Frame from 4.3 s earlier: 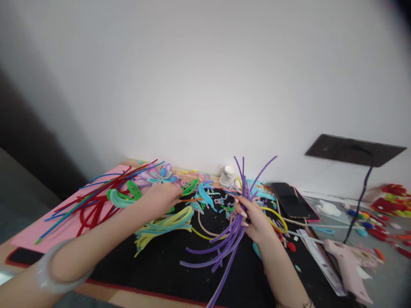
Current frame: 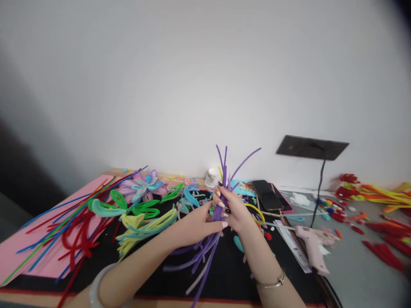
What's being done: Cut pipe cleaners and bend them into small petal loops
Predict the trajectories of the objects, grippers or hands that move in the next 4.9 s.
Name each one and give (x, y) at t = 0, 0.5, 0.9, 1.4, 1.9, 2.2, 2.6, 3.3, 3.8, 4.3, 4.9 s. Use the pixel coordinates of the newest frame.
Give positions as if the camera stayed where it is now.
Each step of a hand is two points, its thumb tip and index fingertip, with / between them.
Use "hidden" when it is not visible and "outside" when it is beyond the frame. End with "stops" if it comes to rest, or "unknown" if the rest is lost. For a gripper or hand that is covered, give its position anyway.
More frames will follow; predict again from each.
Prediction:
bunch of mostly purple pipe cleaners: (217, 216) (221, 217) (216, 218) (215, 222) (211, 222) (210, 223) (205, 223) (208, 222) (214, 225) (215, 227) (211, 227)
left hand: (228, 224)/(228, 210) (232, 210)/(230, 218) (224, 213)/(225, 221) (222, 217)/(223, 225) (220, 216)/(221, 222) (219, 215)/(221, 219) (218, 214)/(215, 221) (220, 217)/(220, 227) (223, 221)/(227, 235) (225, 226)/(225, 242) (221, 220)/(222, 235)
right hand: (218, 186)/(219, 194) (223, 182)/(220, 194) (227, 197)/(231, 205) (227, 200)/(230, 204) (228, 197)/(227, 203) (224, 202)/(224, 208) (220, 205)/(221, 215) (220, 206)/(223, 217) (225, 202)/(230, 211) (223, 207)/(227, 212) (236, 195)/(235, 198)

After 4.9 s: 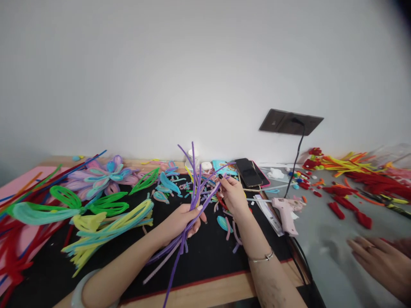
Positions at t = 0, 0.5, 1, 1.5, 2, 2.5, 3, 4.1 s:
bunch of mostly purple pipe cleaners: (193, 214) (195, 216) (195, 214) (190, 204) (182, 204) (192, 208) (187, 208) (197, 215)
left hand: (203, 206)/(205, 220) (206, 210)/(205, 227) (204, 210)/(206, 225) (198, 197)/(195, 208) (192, 193)/(191, 200) (204, 205)/(199, 208) (198, 197)/(196, 206) (209, 213)/(205, 227)
right hand: (220, 177)/(218, 180) (223, 175)/(224, 182) (229, 174)/(230, 177) (251, 169)/(253, 170) (237, 173)/(239, 174) (199, 191)/(203, 200) (204, 185)/(207, 192) (213, 180)/(214, 187)

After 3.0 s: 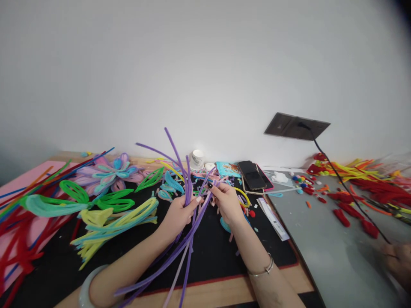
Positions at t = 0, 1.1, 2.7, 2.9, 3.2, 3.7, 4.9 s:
bunch of mostly purple pipe cleaners: (192, 208) (202, 216) (196, 212) (200, 217) (200, 216) (199, 213) (204, 223)
left hand: (203, 198)/(200, 206) (214, 214)/(210, 228) (207, 202)/(203, 213) (213, 212)/(208, 225) (211, 210)/(204, 224) (211, 209)/(203, 222) (215, 225)/(204, 236)
right hand: (210, 185)/(212, 193) (218, 181)/(218, 188) (211, 185)/(211, 191) unknown

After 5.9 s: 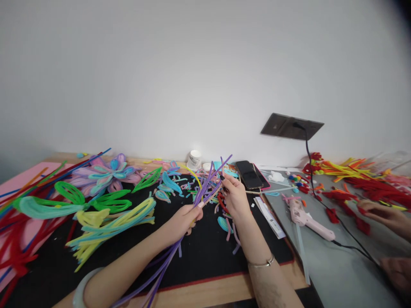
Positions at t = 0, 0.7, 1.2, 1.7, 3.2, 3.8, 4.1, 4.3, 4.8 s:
bunch of mostly purple pipe cleaners: (194, 211) (181, 208) (182, 207) (186, 208) (184, 208) (188, 210) (189, 211) stops
peach pipe cleaner: hidden (214, 200) (189, 250) (166, 248) (164, 245) (162, 240) (166, 243) (168, 245) (171, 245)
left hand: (203, 203)/(198, 219) (193, 192)/(193, 203) (193, 190)/(192, 198) (198, 193)/(197, 201) (195, 191)/(192, 203) (198, 198)/(192, 210) (199, 200)/(193, 213) (200, 200)/(194, 214) (204, 201)/(201, 211)
right hand: (222, 178)/(220, 174) (242, 175)/(245, 180) (216, 187)/(216, 185) (198, 201)/(200, 198) (198, 198)/(200, 200) (204, 190)/(204, 196) (208, 187)/(204, 185) (208, 187)/(205, 185) (206, 187)/(207, 191)

